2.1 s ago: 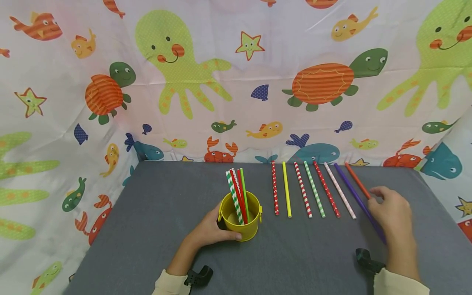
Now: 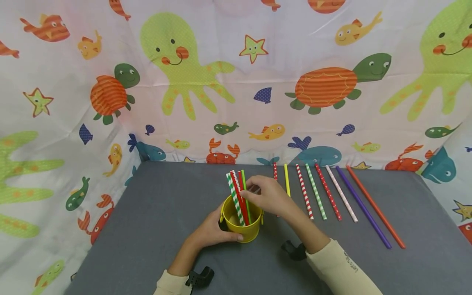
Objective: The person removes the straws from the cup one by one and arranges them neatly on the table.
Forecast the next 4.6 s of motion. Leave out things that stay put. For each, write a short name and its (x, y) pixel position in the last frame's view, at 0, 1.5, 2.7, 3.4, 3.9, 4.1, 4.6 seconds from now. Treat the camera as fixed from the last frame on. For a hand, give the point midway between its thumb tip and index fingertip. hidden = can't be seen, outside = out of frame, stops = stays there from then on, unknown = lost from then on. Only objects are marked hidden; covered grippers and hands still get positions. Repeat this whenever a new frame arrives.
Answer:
plain lime green straw: (246, 197) (268, 179) (276, 242) (282, 264) stops
right hand: (244, 193) (266, 174) (272, 231) (277, 251) (278, 248) (278, 232) (258, 190)

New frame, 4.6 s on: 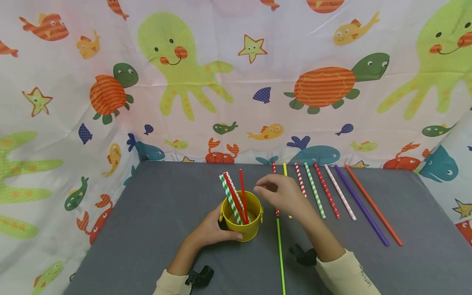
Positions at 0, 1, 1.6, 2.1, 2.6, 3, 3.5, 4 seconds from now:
plain red straw: (243, 197) (243, 198) (236, 204) (237, 197) (254, 181) (264, 206) (278, 235) (292, 250)
right hand: (257, 189) (241, 193) (237, 216) (235, 199) (251, 174) (262, 189) (274, 209) (285, 234)

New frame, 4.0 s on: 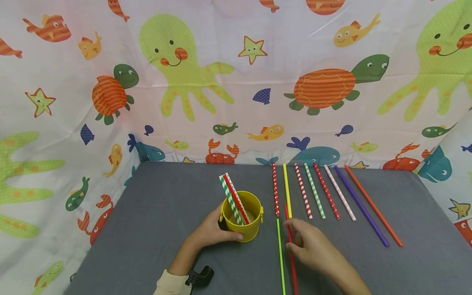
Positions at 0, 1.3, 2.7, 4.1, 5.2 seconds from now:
plain red straw: (291, 250) (297, 266) stops
white straw with small dots: (238, 197) (238, 197) (232, 187) (232, 199) (262, 182)
right hand: (285, 235) (286, 236) (230, 184) (238, 208) (259, 176)

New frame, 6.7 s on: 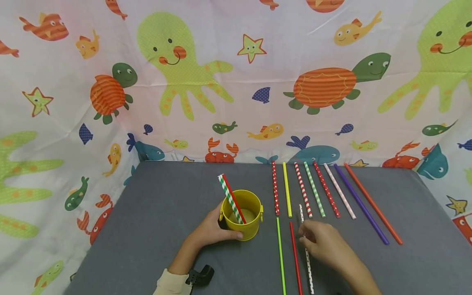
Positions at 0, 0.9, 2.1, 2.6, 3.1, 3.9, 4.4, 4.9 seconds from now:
white straw with small dots: (307, 250) (319, 261) stops
plain red straw: (235, 198) (235, 198) (235, 198) (234, 197) (239, 199) (237, 206) (239, 192) (259, 179)
right hand: (301, 237) (311, 251) (244, 189) (229, 185) (234, 185) (239, 211) (237, 194) (255, 177)

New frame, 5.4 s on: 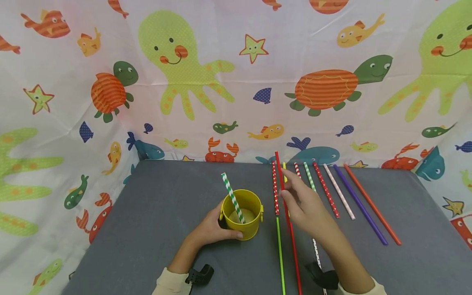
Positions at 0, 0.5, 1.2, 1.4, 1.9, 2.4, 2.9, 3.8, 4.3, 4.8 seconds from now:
plain red straw: (284, 195) (305, 215) (324, 235) (328, 242) (335, 255) (339, 263) (342, 265) (330, 236) stops
right hand: (281, 181) (301, 196) (315, 213) (318, 219) (324, 231) (328, 241) (331, 240) (324, 230) (278, 206) (242, 185)

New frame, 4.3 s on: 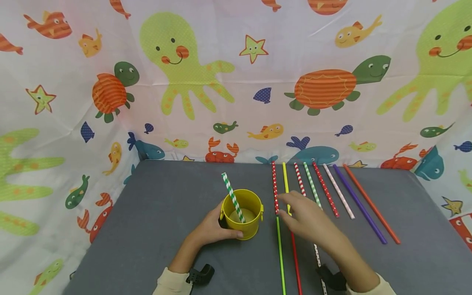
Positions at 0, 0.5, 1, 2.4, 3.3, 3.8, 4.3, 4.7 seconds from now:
green and white striped straw: (234, 197) (234, 197) (235, 197) (235, 199) (256, 180) (283, 190) (315, 215) (341, 241)
right hand: (278, 205) (242, 184) (230, 182) (236, 199) (254, 174) (282, 180) (309, 202) (333, 222)

